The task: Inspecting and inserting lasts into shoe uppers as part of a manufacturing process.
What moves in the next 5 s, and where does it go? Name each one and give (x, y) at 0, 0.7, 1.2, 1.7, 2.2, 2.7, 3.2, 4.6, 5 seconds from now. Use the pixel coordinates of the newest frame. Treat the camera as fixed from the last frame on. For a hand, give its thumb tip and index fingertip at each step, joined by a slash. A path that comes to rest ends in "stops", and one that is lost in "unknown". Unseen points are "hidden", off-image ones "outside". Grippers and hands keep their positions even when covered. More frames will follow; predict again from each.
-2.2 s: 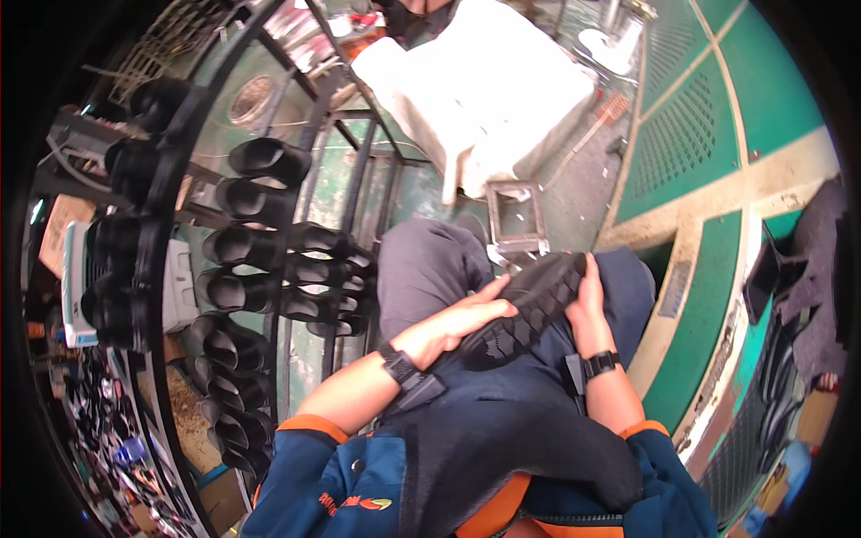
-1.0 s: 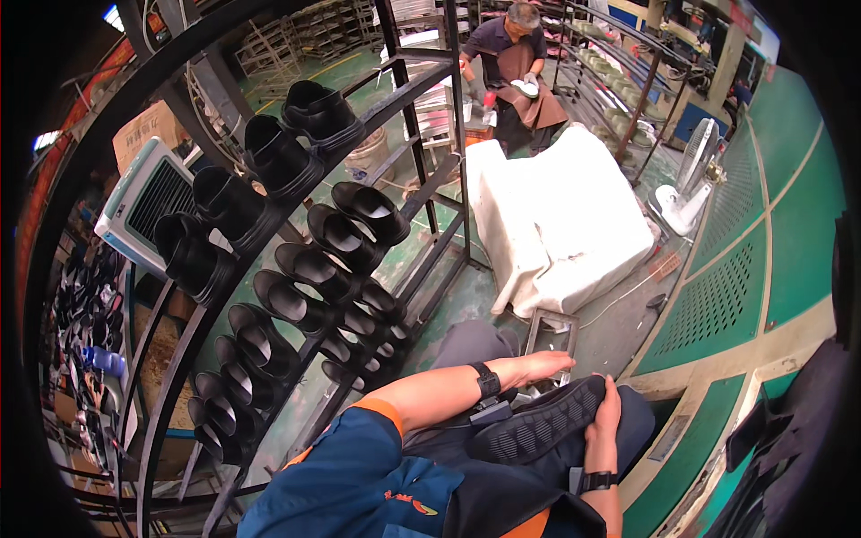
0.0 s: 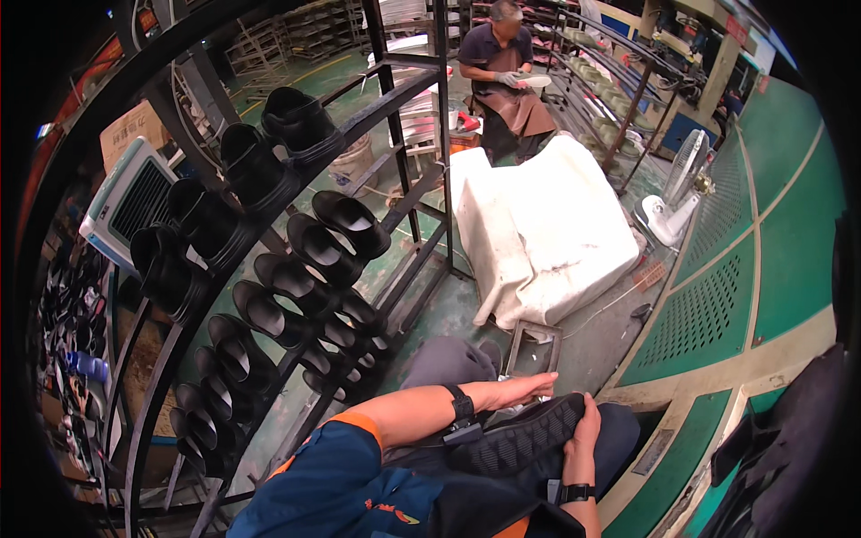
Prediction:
black slip-on shoe with hexagon tread: (518, 436) (517, 443) (518, 447) (522, 450) (518, 441) (508, 439) (517, 419) (541, 428) (533, 455)
left hand: (555, 372)/(551, 385) (548, 374)/(551, 394) (550, 366)/(549, 386) (558, 368)/(554, 383) (562, 356)/(564, 377) (558, 378)/(569, 388) (501, 404)/(522, 420) (530, 423)/(530, 394) (516, 473)/(545, 419)
right hand: (590, 396)/(574, 395) (588, 403)/(574, 398) (597, 403)/(575, 400) (598, 408)/(582, 403) (578, 381)/(559, 378) (561, 401)/(541, 391) (588, 364)/(561, 360) (611, 392)/(586, 369) (567, 426)/(544, 416)

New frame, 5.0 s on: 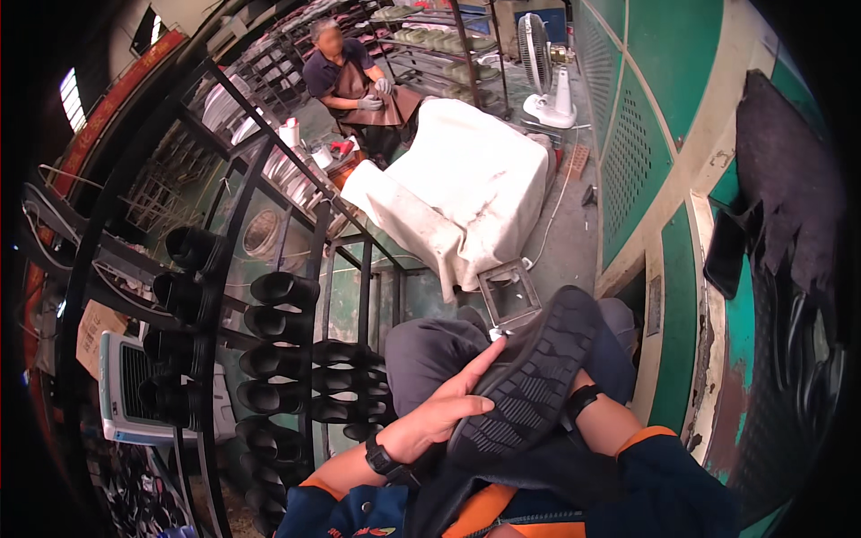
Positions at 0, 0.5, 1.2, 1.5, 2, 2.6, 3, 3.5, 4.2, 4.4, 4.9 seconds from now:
black slip-on shoe with hexagon tread: (527, 381) (497, 380) (307, 323) (194, 423) (171, 442) (175, 448) (177, 452) stops
olive green shoe last: hidden (484, 165) hidden hidden hidden hidden hidden (366, 90) stops
black slip-on shoe with wavy tread: hidden hidden hidden hidden hidden (809, 366) (807, 363) (799, 388) (812, 400) (619, 343) (511, 367)
left hand: (490, 405)/(502, 345) (425, 455)/(466, 352) (398, 419)/(293, 354) (296, 492)/(242, 476) (190, 446)/(173, 454) (406, 330)/(414, 302) (488, 348)/(504, 332) (457, 375)/(464, 360) (552, 422)/(593, 309) (530, 441)/(579, 298) (481, 367)/(501, 360)
right hand: (559, 336)/(535, 341) (515, 207)/(515, 223) (331, 336)/(342, 241) (233, 427)/(188, 333) (406, 347)/(389, 329) (829, 291)/(831, 288) (831, 348)/(826, 362) (826, 358)/(820, 347) unknown

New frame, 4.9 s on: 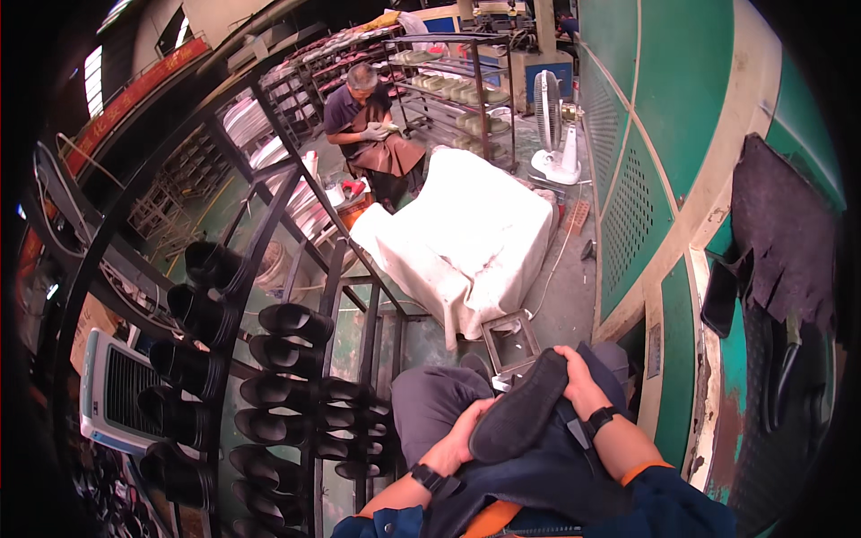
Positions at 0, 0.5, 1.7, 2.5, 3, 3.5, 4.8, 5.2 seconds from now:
black slip-on shoe with wavy tread: (519, 406) (508, 415) (501, 412) (501, 389) (478, 406) (351, 367) (458, 468) (458, 468)
olive green shoe last: hidden hidden hidden hidden hidden (496, 366) (503, 366) (516, 362)
left hand: (493, 405)/(512, 399) (506, 366)/(503, 359) (489, 348)/(507, 352) (459, 380)/(511, 381) (428, 422)/(469, 401) (352, 426)/(339, 373) (473, 370)/(434, 305) (477, 340)/(483, 312)
right hand: (557, 347)/(548, 352) (535, 348)/(527, 353) (520, 343)/(505, 349) (539, 318)/(520, 316) (525, 345)/(514, 352) (522, 364)/(491, 384) (527, 364)/(475, 381) (530, 363)/(473, 370)

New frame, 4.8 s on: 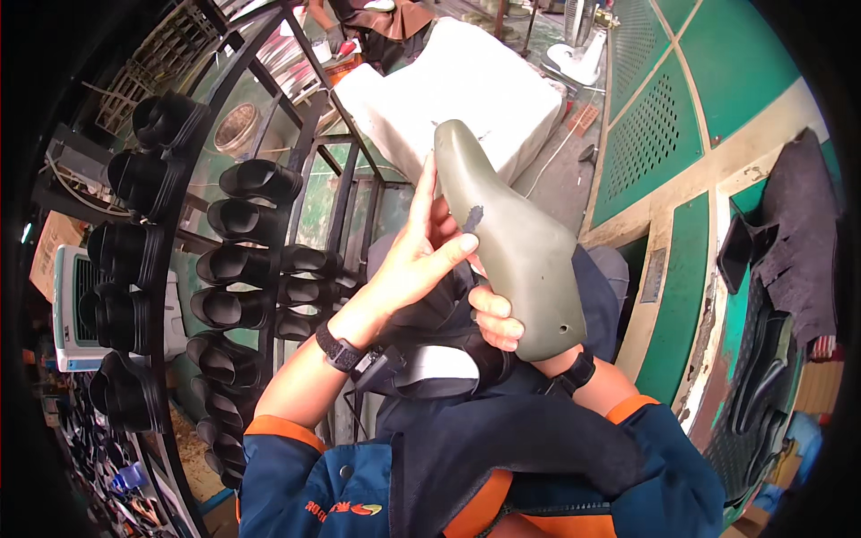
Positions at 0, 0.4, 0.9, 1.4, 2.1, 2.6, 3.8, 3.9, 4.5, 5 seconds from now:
olive green shoe last: (509, 245) (524, 244) (527, 253) (523, 254) (516, 257) stops
left hand: (474, 243)/(433, 155) (482, 206)/(495, 172) (486, 226)/(493, 177) (477, 217)/(486, 184) (483, 194)/(478, 181) (472, 194)/(475, 189) (487, 218)/(439, 141) (485, 221)/(442, 142) (473, 227)/(440, 138) (470, 232)/(436, 137)
right hand: (536, 249)/(471, 258) (540, 249)/(470, 243) (545, 254)/(476, 259) (539, 254)/(474, 263) (532, 254)/(467, 271) (529, 253)/(465, 275) (548, 259)/(478, 278) stops

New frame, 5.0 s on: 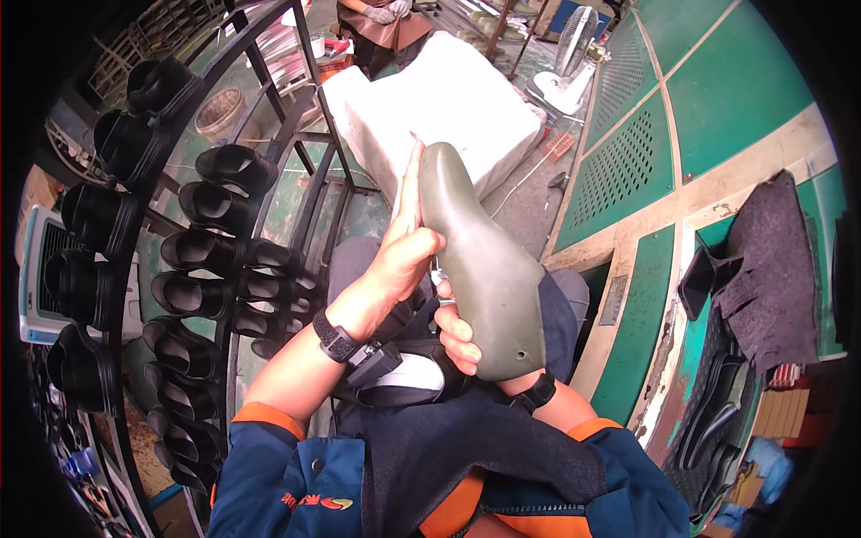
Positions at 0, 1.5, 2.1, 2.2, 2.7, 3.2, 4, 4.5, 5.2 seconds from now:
left hand: (442, 241)/(419, 146) (466, 255)/(430, 150) (461, 251)/(433, 149) (461, 251)/(434, 149) (457, 261)/(439, 153) (460, 261)/(439, 155) unknown
right hand: (503, 276)/(442, 287) (520, 277)/(453, 292) (517, 284)/(454, 290) (515, 284)/(454, 288) (522, 279)/(460, 288) (513, 286)/(459, 288) (514, 282)/(457, 287) stops

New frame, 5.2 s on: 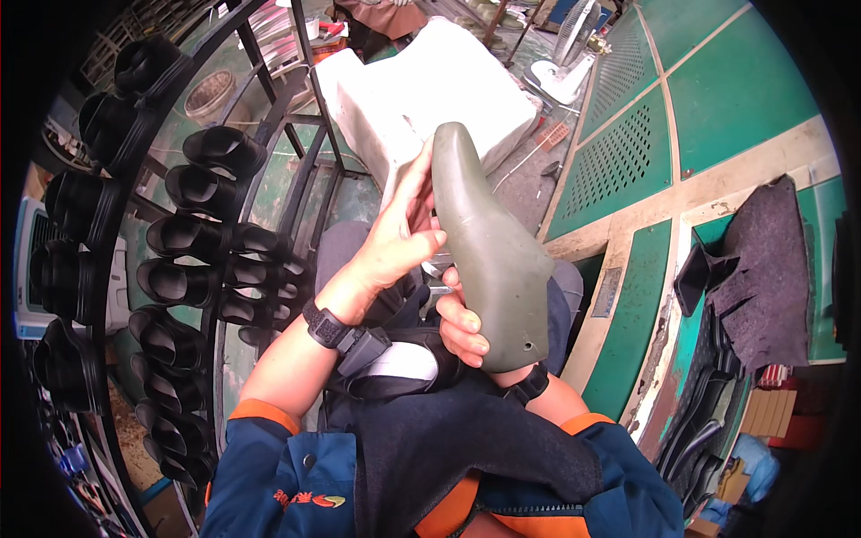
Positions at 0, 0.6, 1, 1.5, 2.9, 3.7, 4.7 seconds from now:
black slip-on shoe with wavy tread: (396, 364) (396, 364) (388, 354) (445, 216) (53, 341) hidden hidden
olive green shoe last: (490, 250) (493, 242) (456, 75) hidden hidden hidden hidden
left hand: (460, 236)/(435, 140) (412, 292)/(422, 264) (388, 338)/(412, 305) (445, 285)/(471, 235) (168, 447)/(103, 428) (159, 411)/(128, 360) (440, 268)/(463, 262)
right hand: (516, 269)/(449, 273) (514, 243)/(450, 249) (462, 169)/(442, 169) (489, 236)/(446, 226) (397, 209)/(365, 204) (503, 167)/(483, 170) (711, 380)/(706, 389)

